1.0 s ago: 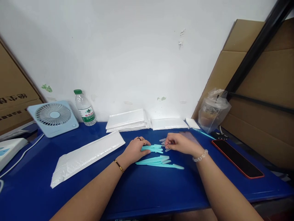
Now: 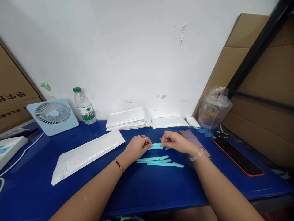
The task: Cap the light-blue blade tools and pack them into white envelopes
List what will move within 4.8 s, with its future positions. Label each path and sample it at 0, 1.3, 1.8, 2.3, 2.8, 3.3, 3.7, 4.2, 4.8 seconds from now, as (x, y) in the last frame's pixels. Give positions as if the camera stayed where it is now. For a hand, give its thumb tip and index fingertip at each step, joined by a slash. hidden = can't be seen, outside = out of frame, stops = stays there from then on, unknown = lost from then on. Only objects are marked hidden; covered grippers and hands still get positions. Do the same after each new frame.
left hand: (151, 145)/(151, 147) (151, 153)/(153, 144) (154, 151)/(155, 148) (152, 155)/(152, 145) (151, 144)/(152, 141) (145, 139)/(147, 145) (145, 137)/(145, 143) (145, 139)/(146, 143) (147, 140)/(148, 141)
right hand: (163, 144)/(164, 145) (168, 146)/(168, 145) (163, 152)/(164, 152) (172, 158)/(171, 153) (166, 158)/(165, 157) (166, 133)/(163, 130) (165, 131)/(166, 135) (165, 131)/(165, 134) (160, 139)/(161, 140)

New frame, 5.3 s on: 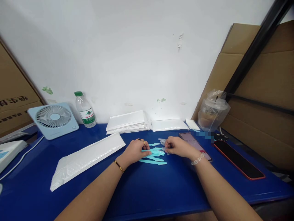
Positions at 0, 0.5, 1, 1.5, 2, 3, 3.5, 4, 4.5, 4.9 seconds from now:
left hand: (152, 153)/(149, 150) (149, 148)/(147, 150) (149, 147)/(147, 149) (147, 145)/(146, 142) (149, 150)/(147, 152) (149, 147)/(147, 148) (151, 152)/(150, 150) (150, 150)/(149, 151) (149, 148)/(148, 149) (149, 148)/(147, 149)
right hand: (167, 151)/(167, 150) (167, 147)/(166, 148) (165, 146)/(165, 147) (165, 143)/(165, 145) (170, 147)/(166, 147) (165, 146)/(163, 147) (169, 155)/(168, 151) (168, 148)/(166, 150) (163, 147)/(160, 148) (164, 146)/(161, 147)

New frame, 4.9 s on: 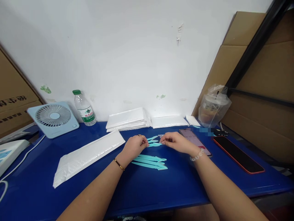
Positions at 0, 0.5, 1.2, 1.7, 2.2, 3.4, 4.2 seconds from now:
left hand: (148, 144)/(147, 145) (152, 146)/(150, 139) (152, 158)/(151, 157) (147, 145)/(146, 145) (148, 143)/(145, 144) (149, 149)/(148, 150) (146, 143)/(145, 144)
right hand: (163, 142)/(161, 143) (166, 136)/(163, 136) (165, 140)/(165, 140) (166, 143)/(166, 143) (162, 140)/(161, 139) (170, 142)/(170, 143) (165, 140)/(163, 141)

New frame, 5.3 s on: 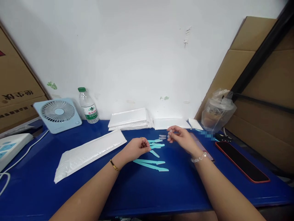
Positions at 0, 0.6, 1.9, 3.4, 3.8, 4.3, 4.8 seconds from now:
small clear plastic blade cap: hidden hidden (161, 135) (161, 136) (165, 136) (163, 138) (158, 142)
left hand: (152, 149)/(149, 150) (151, 145)/(148, 145) (147, 143)/(146, 144) (152, 163)/(152, 154) (149, 150)/(148, 152) (144, 144)/(143, 145) (149, 148)/(147, 140)
right hand: (169, 133)/(167, 132) (161, 138)/(159, 138) (166, 138)/(165, 137) (165, 137)/(164, 138) (168, 135)/(169, 135) (167, 136)/(167, 136) (161, 142)/(161, 143)

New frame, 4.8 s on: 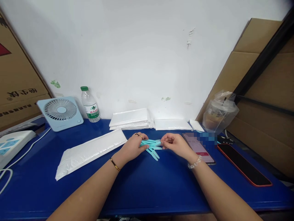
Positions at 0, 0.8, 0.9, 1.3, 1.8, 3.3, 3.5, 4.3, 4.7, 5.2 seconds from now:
long white padded envelope: (91, 152) (91, 152) (91, 152) (91, 152) (94, 152) (138, 136) (140, 134) (146, 127) (146, 124) (165, 110)
bunch of light-blue blade tools: (152, 147) (155, 150) (157, 149) (163, 147) (173, 139) hidden (171, 189) hidden hidden hidden
left hand: (149, 148)/(148, 140) (153, 153)/(151, 150) (155, 151)/(153, 149) (169, 162)/(166, 144) (111, 154)/(111, 130) (131, 124)/(138, 123) unknown
right hand: (161, 142)/(161, 143) (162, 152)/(157, 148) (162, 150)/(157, 145) (153, 147)/(149, 147) (163, 133)/(163, 137) (148, 178)/(146, 174) (143, 155)/(142, 151) (147, 139)/(143, 133) (155, 118)/(153, 114) (186, 107)/(185, 112)

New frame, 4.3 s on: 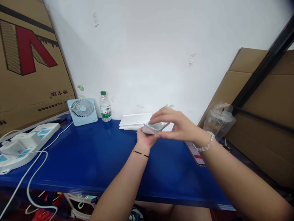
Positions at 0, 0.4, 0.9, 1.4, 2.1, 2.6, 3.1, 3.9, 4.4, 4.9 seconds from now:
long white padded envelope: (153, 127) (153, 124) (168, 115) (173, 127) (176, 128) stops
long white padded envelope: (135, 120) (135, 120) (135, 120) (135, 120) (138, 134) (147, 120) (144, 116) (128, 128) (109, 144) (109, 144)
bunch of light-blue blade tools: hidden hidden hidden hidden hidden hidden (163, 142) (153, 148) (153, 156) (157, 160)
left hand: (148, 124)/(151, 119) (144, 122)/(149, 117) (133, 123)/(138, 125) (131, 126)/(134, 129) (125, 123)/(131, 123) (152, 115)/(148, 110) (150, 112)/(148, 106) (130, 137)/(132, 122) (149, 147)/(149, 143) (154, 148)/(153, 149)
right hand: (156, 129)/(154, 126) (162, 118)/(160, 115) (186, 114)/(186, 118) (169, 119)/(170, 120) (157, 139)/(151, 138) (163, 132)/(159, 132) (159, 134)/(160, 140) (160, 141)/(160, 145) (159, 147)/(160, 152) (163, 143)/(164, 146)

